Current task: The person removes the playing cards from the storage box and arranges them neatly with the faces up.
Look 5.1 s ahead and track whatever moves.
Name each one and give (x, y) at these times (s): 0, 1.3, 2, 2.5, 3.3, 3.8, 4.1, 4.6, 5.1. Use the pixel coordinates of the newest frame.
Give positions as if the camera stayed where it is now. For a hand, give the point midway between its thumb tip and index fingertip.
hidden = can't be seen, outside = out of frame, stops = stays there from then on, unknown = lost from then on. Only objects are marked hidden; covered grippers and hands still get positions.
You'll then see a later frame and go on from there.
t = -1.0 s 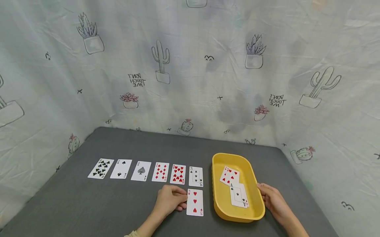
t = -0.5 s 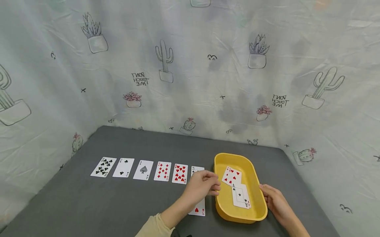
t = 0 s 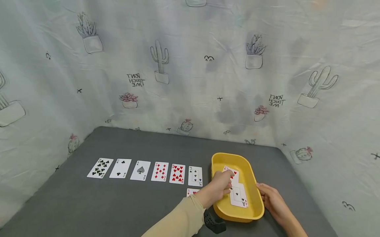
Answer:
four of hearts playing card: hidden hidden (241, 188) (231, 174) (167, 186) (170, 188) (170, 189) (171, 194) (173, 198)
ace of clubs playing card: (239, 195) (245, 201) (247, 200) (237, 199) stops
left hand: (231, 176) (239, 193) (239, 186) (225, 170) (163, 182) (162, 186) (162, 186) (164, 190) (165, 195)

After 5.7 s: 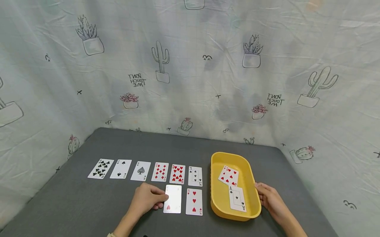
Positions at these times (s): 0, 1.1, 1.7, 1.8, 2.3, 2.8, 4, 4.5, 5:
ace of clubs playing card: (237, 198) (237, 198) (237, 198) (237, 198) (238, 198) (244, 199) (244, 203) (248, 215) (249, 210)
left hand: (165, 199) (163, 195) (201, 175) (214, 173) (233, 185) (231, 184) (243, 199) (244, 202) (241, 193)

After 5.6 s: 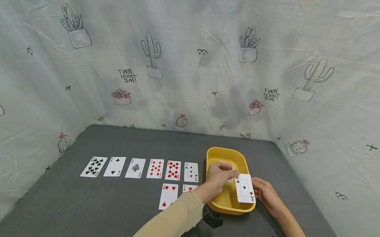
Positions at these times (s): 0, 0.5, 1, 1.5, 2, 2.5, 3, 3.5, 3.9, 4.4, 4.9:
ace of clubs playing card: (245, 188) (240, 190) (234, 198) (234, 197) (236, 191) (188, 169) (146, 185) (148, 191) (149, 193) (150, 197) (150, 197)
left hand: (234, 172) (233, 175) (232, 184) (233, 189) (234, 181) (186, 160) (147, 174) (146, 183) (147, 184) (191, 162) (223, 163)

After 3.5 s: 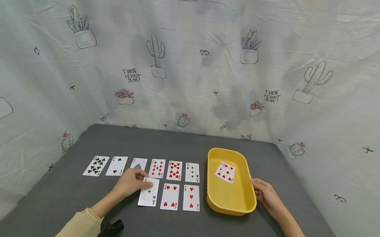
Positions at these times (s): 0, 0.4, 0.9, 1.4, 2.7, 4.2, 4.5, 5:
five of hearts playing card: (225, 172) (225, 172) (225, 172) (229, 174) (240, 178) (238, 186) (236, 189) (243, 192)
left hand: (147, 184) (148, 185) (192, 163) (224, 165) (232, 178) (231, 172) (230, 171) (229, 174)

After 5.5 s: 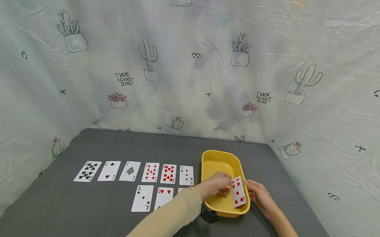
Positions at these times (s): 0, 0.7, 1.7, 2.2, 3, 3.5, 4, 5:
five of hearts playing card: (238, 192) (239, 200) (232, 175) (214, 175) (126, 183) (121, 191) (118, 195) (119, 198)
left hand: (231, 184) (238, 198) (226, 171) (211, 163) (123, 172) (120, 181) (116, 187) (116, 189)

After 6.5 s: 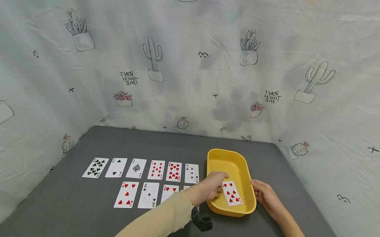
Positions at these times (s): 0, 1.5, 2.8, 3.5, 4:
seven of hearts playing card: (232, 193) (242, 197) (245, 191) (190, 171) (125, 175)
left hand: (225, 179) (234, 182) (238, 190) (188, 164) (122, 166)

